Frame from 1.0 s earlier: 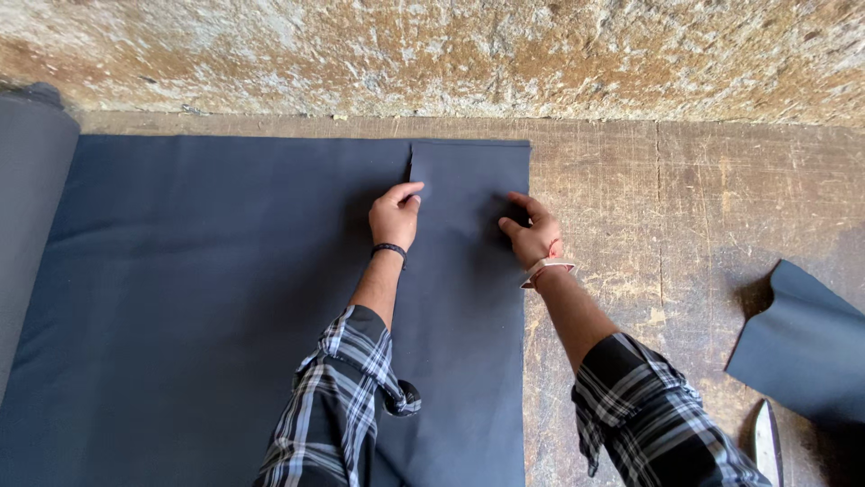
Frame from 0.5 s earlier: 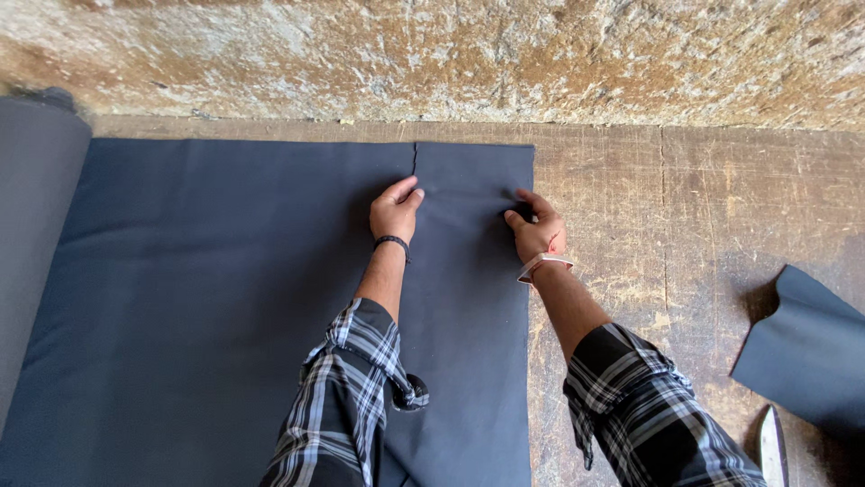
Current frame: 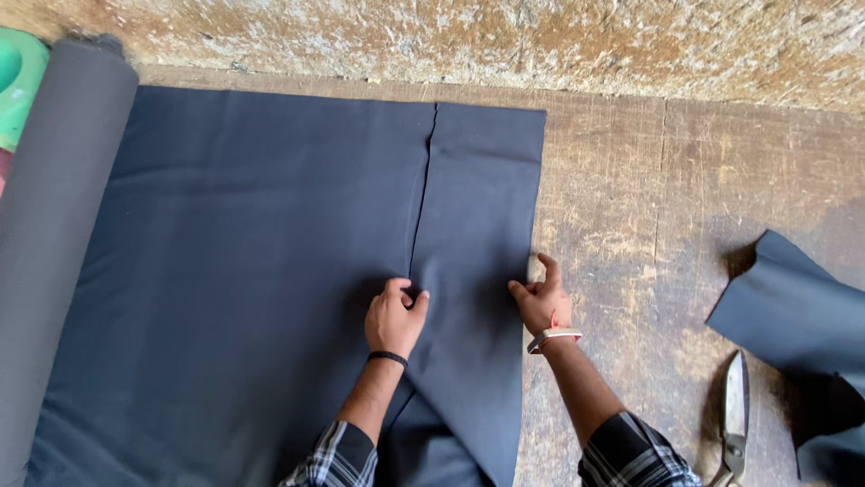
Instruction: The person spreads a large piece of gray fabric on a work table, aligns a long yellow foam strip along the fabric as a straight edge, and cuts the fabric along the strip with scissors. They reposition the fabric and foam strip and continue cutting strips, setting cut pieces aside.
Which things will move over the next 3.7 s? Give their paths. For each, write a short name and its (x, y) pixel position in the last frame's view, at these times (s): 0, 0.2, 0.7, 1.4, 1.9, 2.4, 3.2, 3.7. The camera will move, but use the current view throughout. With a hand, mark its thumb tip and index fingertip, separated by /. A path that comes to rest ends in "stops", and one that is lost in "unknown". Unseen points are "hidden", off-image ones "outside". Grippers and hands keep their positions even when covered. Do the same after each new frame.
large dark gray fabric sheet: (318, 304) (314, 316) (313, 307) (316, 313) (304, 347) (292, 367) (287, 371) (262, 445)
left hand: (423, 291)/(405, 282) (416, 316)/(399, 300) (467, 282)/(460, 253) (493, 250)/(484, 214) (400, 436)/(367, 409) outside/(340, 470) outside outside
right hand: (513, 284)/(544, 254) (513, 296)/(540, 267) (515, 299)/(538, 278) (513, 303)/(532, 282) (499, 343)/(527, 321) (480, 471)/(487, 465) outside outside

